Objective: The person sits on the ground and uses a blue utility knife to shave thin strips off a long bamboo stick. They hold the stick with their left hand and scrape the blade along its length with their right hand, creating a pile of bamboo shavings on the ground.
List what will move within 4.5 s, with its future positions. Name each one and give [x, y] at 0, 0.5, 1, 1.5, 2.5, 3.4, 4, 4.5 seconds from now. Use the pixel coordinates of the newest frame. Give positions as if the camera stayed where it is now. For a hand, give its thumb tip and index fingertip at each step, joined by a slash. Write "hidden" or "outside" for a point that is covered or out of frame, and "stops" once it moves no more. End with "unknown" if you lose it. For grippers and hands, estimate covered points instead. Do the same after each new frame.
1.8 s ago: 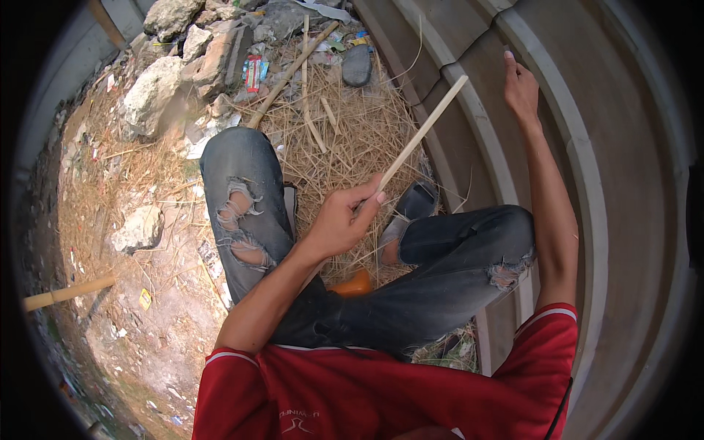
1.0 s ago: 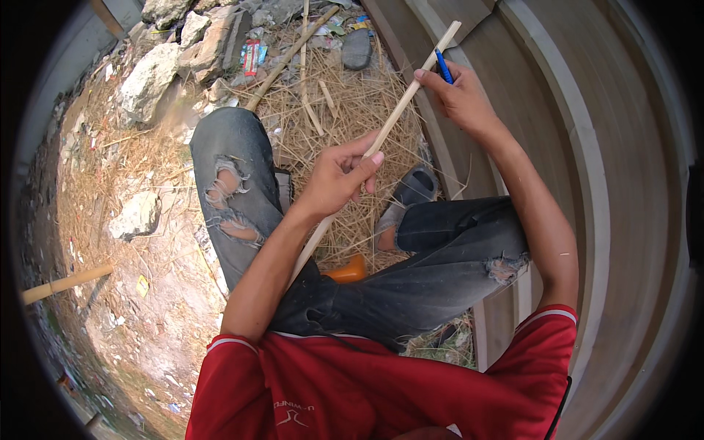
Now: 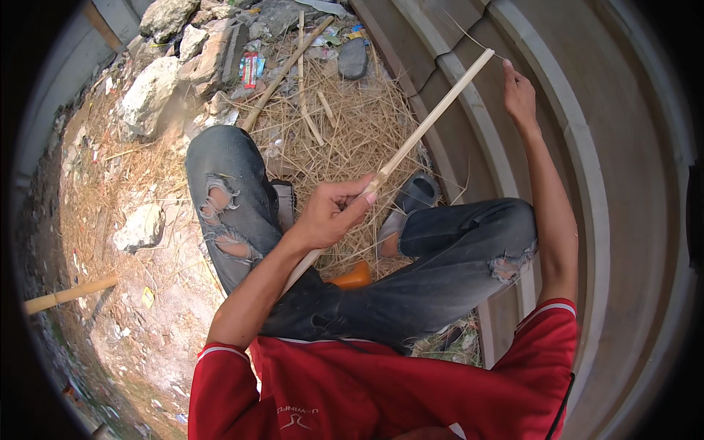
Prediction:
long thin bamboo stick: [376, 183] [374, 170] [374, 167] [357, 164] [371, 165] [367, 156] stops
blue utility knife: [433, 94] [460, 69] [427, 86] [391, 95] [425, 62] [411, 114] [416, 98] [393, 108]
left hand: [372, 196]/[381, 177] [371, 180]/[383, 164] [370, 171]/[388, 169] [359, 158]/[382, 157] [371, 158]/[392, 154] [374, 154]/[385, 141] [364, 151]/[381, 144] [365, 148]/[387, 148]
right hand: [503, 60]/[502, 84] [467, 64]/[460, 80] [434, 80]/[440, 98] [397, 92]/[402, 101] [420, 66]/[427, 86] [383, 122]/[404, 141] [404, 103]/[413, 116] [394, 114]/[403, 119]

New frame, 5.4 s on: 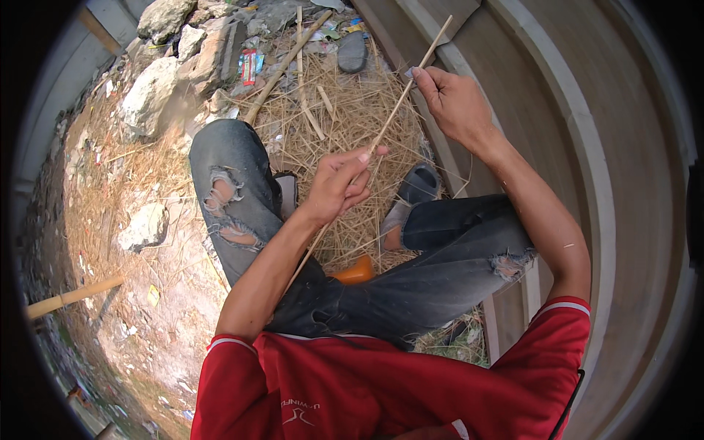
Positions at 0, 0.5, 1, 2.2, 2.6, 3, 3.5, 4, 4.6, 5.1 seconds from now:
long thin bamboo stick: [365, 159] [370, 158] [358, 151] [358, 144] [368, 145] [362, 145] [352, 146] [349, 142] [361, 167] [360, 159]
blue utility knife: [412, 73] [430, 52] [387, 84] [380, 111] [409, 104] [394, 138] [419, 92] [388, 112] [489, 61] [454, 68]
left hand: [365, 152]/[387, 152] [373, 150]/[395, 148] [364, 146]/[385, 140] [359, 137]/[383, 134] [372, 147]/[380, 127] [366, 145]/[376, 129] [353, 138]/[377, 134] [350, 137]/[372, 134] [357, 170]/[376, 165] [358, 162]/[370, 152]
right hand: [419, 69]/[426, 86] [426, 58]/[432, 75] [394, 82]/[410, 98] [380, 102]/[383, 128] [383, 114]/[415, 129] [375, 152]/[398, 152] [404, 89]/[418, 103] [379, 114]/[392, 113] [474, 57]/[478, 71] [441, 70]/[447, 77]

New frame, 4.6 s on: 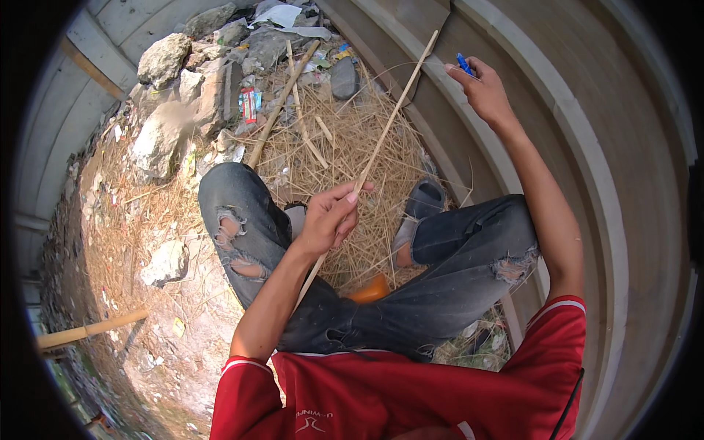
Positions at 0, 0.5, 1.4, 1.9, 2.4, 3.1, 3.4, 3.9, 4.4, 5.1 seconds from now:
long thin bamboo stick: [356, 191] [355, 184] [357, 189] [354, 186] [340, 190] [332, 204] [337, 185] [342, 201] [331, 176] [358, 191]
blue utility knife: [466, 67] [429, 83] [472, 86] [402, 104] [368, 168] [476, 61] [382, 129] [429, 67] [432, 75] [439, 55]
left hand: [352, 195]/[371, 188] [352, 187]/[363, 176] [354, 197]/[359, 175] [356, 190]/[362, 184] [354, 183]/[354, 176] [344, 192]/[342, 179] [350, 176]/[347, 157] [353, 195]/[351, 178] [339, 176]/[348, 161] [365, 198]/[371, 182]
right hand: [450, 67]/[459, 79] [415, 87]/[426, 93] [454, 58]/[452, 79] [373, 120]/[386, 124] [359, 174]/[377, 175] [465, 53]/[475, 76] [371, 135]/[390, 139] [420, 64]/[435, 82] [419, 71]/[434, 91] [437, 44]/[447, 71]

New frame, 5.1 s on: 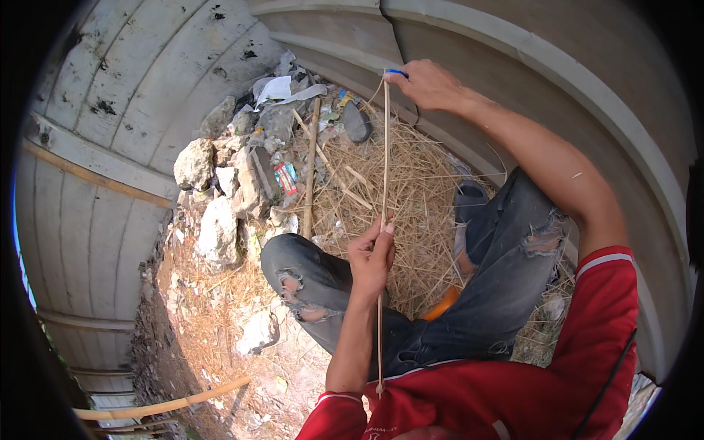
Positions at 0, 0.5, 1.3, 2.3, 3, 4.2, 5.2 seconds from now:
long thin bamboo stick: [384, 225] [350, 216] [367, 244] [352, 220] [342, 223] [370, 238] [363, 225]
blue utility knife: [397, 74] [381, 128] [439, 40] [368, 152] [352, 177] [380, 87] [358, 149]
left hand: [390, 229]/[392, 213] [357, 217]/[358, 203] [375, 252]/[366, 235] [354, 221]/[361, 206] [348, 225]/[355, 210] [375, 245]/[378, 229] [372, 229]/[373, 213]
right hand: [387, 66]/[414, 83] [369, 134]/[394, 138] [421, 41]/[444, 60] [355, 165]/[379, 158] [350, 175]/[372, 165] [381, 91]/[405, 106] [361, 146]/[384, 155]

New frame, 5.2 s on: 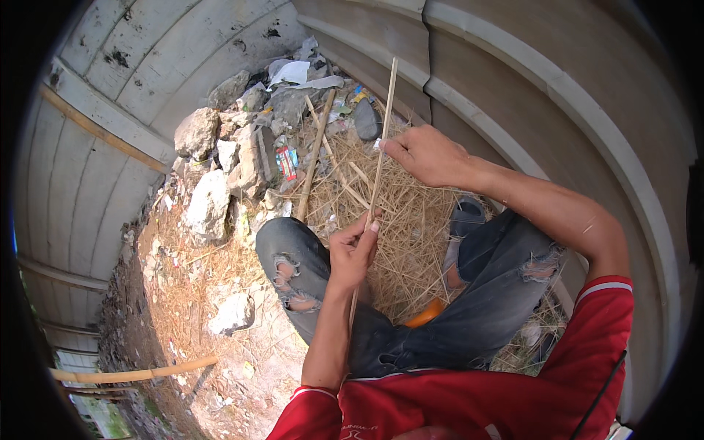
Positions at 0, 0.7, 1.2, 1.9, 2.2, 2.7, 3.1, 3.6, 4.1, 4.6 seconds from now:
long thin bamboo stick: [368, 222] [360, 219] [358, 219] [359, 218] [357, 217] [357, 216] [354, 212] [357, 207] [354, 204] [364, 212]
blue utility knife: [380, 145] [369, 159] [366, 187] [371, 191] [371, 185] [383, 192] [368, 180] [366, 182] [367, 163] [382, 165]
left hand: [377, 227]/[380, 212] [367, 219]/[371, 204] [369, 218]/[371, 202] [369, 217]/[371, 201] [368, 216]/[370, 201] [368, 216]/[370, 200] [363, 212]/[365, 197] [367, 207]/[370, 192] [365, 206]/[368, 191] [373, 204]/[360, 185]
right hand: [384, 143]/[403, 156] [373, 150]/[393, 168] [367, 181]/[382, 197] [367, 185]/[375, 199] [371, 177]/[385, 194] [370, 180]/[385, 199] [367, 181]/[378, 190] [363, 176]/[371, 191] [363, 159]/[384, 178] [370, 184]/[393, 186]

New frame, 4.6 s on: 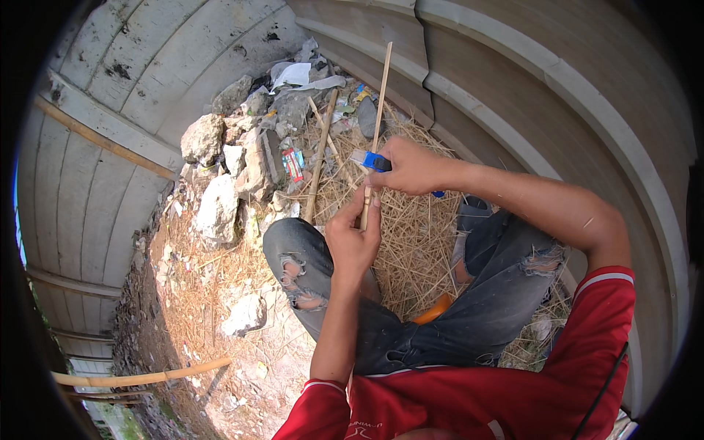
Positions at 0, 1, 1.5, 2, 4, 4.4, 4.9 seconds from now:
long thin bamboo stick: [365, 211] [358, 198] [360, 202] [345, 203] [340, 201] stops
blue utility knife: [380, 164] [361, 164] [382, 179] [399, 143] [399, 137] [396, 144] [396, 144]
left hand: [374, 203]/[360, 185] [361, 196]/[368, 185] [365, 199]/[375, 190] [349, 197]/[357, 190] [344, 193]/[353, 187] unknown
right hand: [368, 184]/[392, 184] [367, 160]/[382, 171] [367, 168]/[386, 188] [374, 136]/[382, 148] [377, 126]/[405, 152] [383, 137]/[369, 141] [390, 143]/[363, 123]

